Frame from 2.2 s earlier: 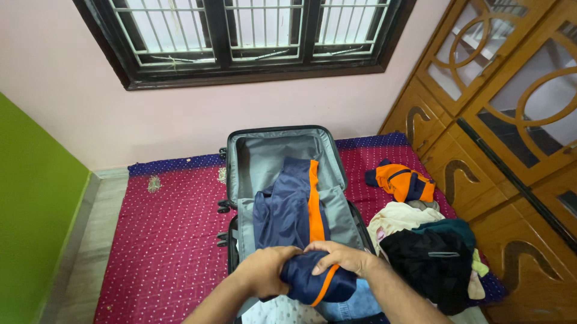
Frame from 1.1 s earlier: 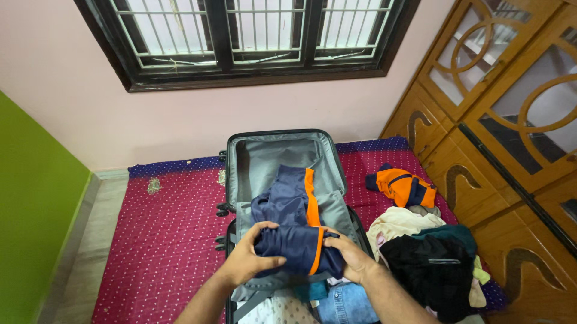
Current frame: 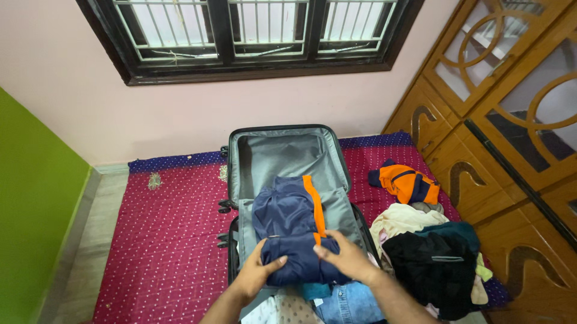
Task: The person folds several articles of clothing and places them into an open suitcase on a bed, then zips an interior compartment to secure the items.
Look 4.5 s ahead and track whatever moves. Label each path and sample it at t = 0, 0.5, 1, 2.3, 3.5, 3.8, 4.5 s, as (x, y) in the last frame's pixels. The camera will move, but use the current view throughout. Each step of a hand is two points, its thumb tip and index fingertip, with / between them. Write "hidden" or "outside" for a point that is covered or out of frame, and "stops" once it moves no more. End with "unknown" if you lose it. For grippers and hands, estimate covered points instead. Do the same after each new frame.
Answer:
navy pants with orange stripe: (292, 238) (286, 241) (292, 245) (289, 245) (291, 269) (294, 262) (291, 262)
left hand: (285, 260)/(280, 239) (276, 252)/(267, 248) (284, 283)/(289, 249) (280, 276)/(287, 252) (281, 286)/(282, 260) (288, 291)/(282, 250) (280, 269)/(289, 242)
right hand: (316, 252)/(322, 233) (307, 277)/(292, 244) (312, 274)/(300, 244) (313, 291)/(296, 252) (317, 298)/(299, 258) (317, 286)/(300, 253) (310, 286)/(298, 243)

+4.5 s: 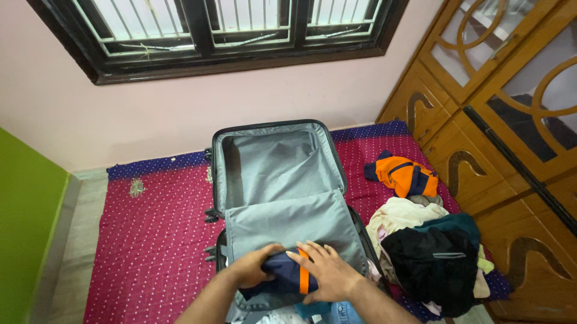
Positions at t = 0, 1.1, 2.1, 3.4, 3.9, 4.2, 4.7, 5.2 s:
navy pants with orange stripe: (284, 273) (284, 272) (287, 269) (305, 147) (305, 149) (307, 174) (306, 182) (309, 182)
left hand: (272, 280)/(281, 249) (265, 276)/(279, 255) (268, 295)/(264, 255) (286, 167)/(284, 145) (285, 170)/(287, 150) (285, 192)/(290, 173) (290, 204)/(291, 187) (308, 202)/(304, 184)
right hand: (305, 299)/(290, 253) (309, 300)/(293, 252) (317, 291)/(304, 260) (327, 165)/(319, 143) (329, 168)/(319, 149) (330, 182)/(315, 170) (327, 195)/(317, 183) (327, 191)/(319, 184)

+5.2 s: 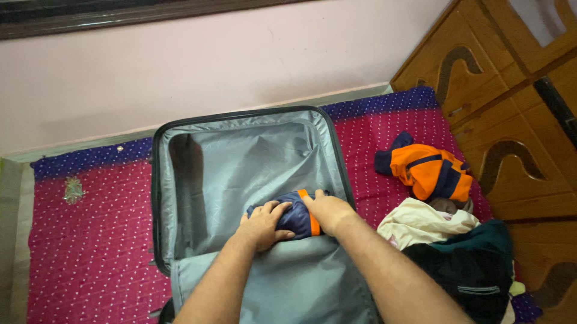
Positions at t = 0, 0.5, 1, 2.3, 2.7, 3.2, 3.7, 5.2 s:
left hand: (293, 237)/(289, 203) (295, 243)/(287, 203) (293, 242)/(283, 201) (283, 276)/(265, 230) (287, 322)/(266, 264) outside/(312, 307) outside/(408, 298) (541, 312)/(514, 274)
right hand: (323, 216)/(311, 203) (315, 216)/(310, 204) (319, 230)/(314, 214) (315, 267)/(328, 235) (320, 304)/(335, 263) outside/(363, 295) outside/(438, 285) (522, 301)/(526, 283)

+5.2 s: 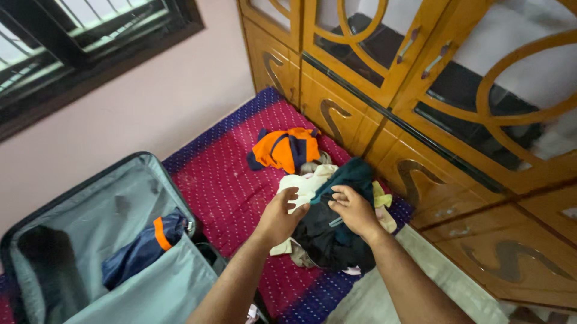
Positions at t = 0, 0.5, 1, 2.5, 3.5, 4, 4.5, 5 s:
black track pants: (332, 236) (332, 236) (335, 223) (325, 235) (214, 240) hidden hidden outside
left hand: (308, 206)/(296, 190) (309, 218)/(293, 201) (306, 225)/(301, 219) (307, 240)/(309, 212) (110, 189)/(139, 153) unknown
right hand: (330, 203)/(333, 189) (337, 218)/(340, 206) (324, 233)/(321, 223) (329, 224)/(322, 215) (250, 169)/(228, 139) unknown

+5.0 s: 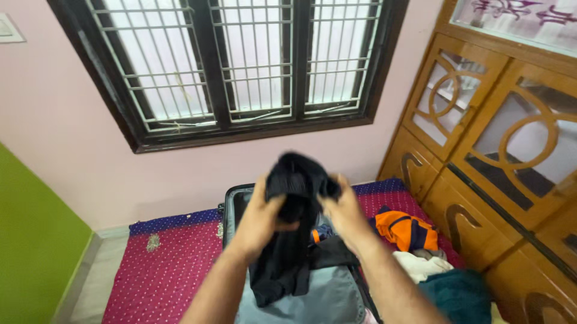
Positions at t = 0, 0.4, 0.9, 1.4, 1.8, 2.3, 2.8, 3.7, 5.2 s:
black track pants: (290, 234) (302, 259) (312, 275) (305, 265) (291, 256) (283, 253) (287, 247) (286, 241) (280, 160)
left hand: (281, 190)/(280, 174) (288, 254)/(277, 239) (311, 288)/(298, 259) (282, 252)/(278, 239) (240, 237)/(255, 231) (222, 240)/(251, 221) (243, 229)/(228, 225) (279, 220)/(266, 197) (244, 23)/(221, 20)
right hand: (318, 197)/(322, 179) (317, 253)/(318, 229) (330, 271)/(322, 264) (325, 231)/(324, 228) (344, 213)/(327, 208) (328, 213)/(338, 204) (339, 197)/(350, 189) (298, 209)/(298, 186) (314, 209)/(316, 207)

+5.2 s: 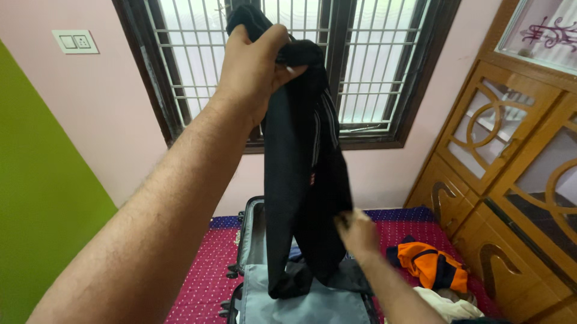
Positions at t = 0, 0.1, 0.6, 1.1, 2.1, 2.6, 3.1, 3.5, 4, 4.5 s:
black track pants: (305, 167) (300, 167) (298, 175) (298, 167) (285, 143) (246, 138) (244, 139) (243, 161) (202, 170) (225, 245)
left hand: (283, 35)/(263, 32) (288, 38)/(271, 34) (307, 40)/(285, 36) (295, 14)/(275, 4) outside/(267, 0) outside unknown
right hand: (335, 221)/(337, 219) (320, 236)/(324, 235) (286, 278)/(290, 267) (304, 269)/(300, 264) (308, 257)/(319, 260) (353, 221)/(357, 214) (357, 238)/(353, 231) (339, 248)/(340, 240) (334, 177)/(331, 170) (327, 265)/(318, 260)

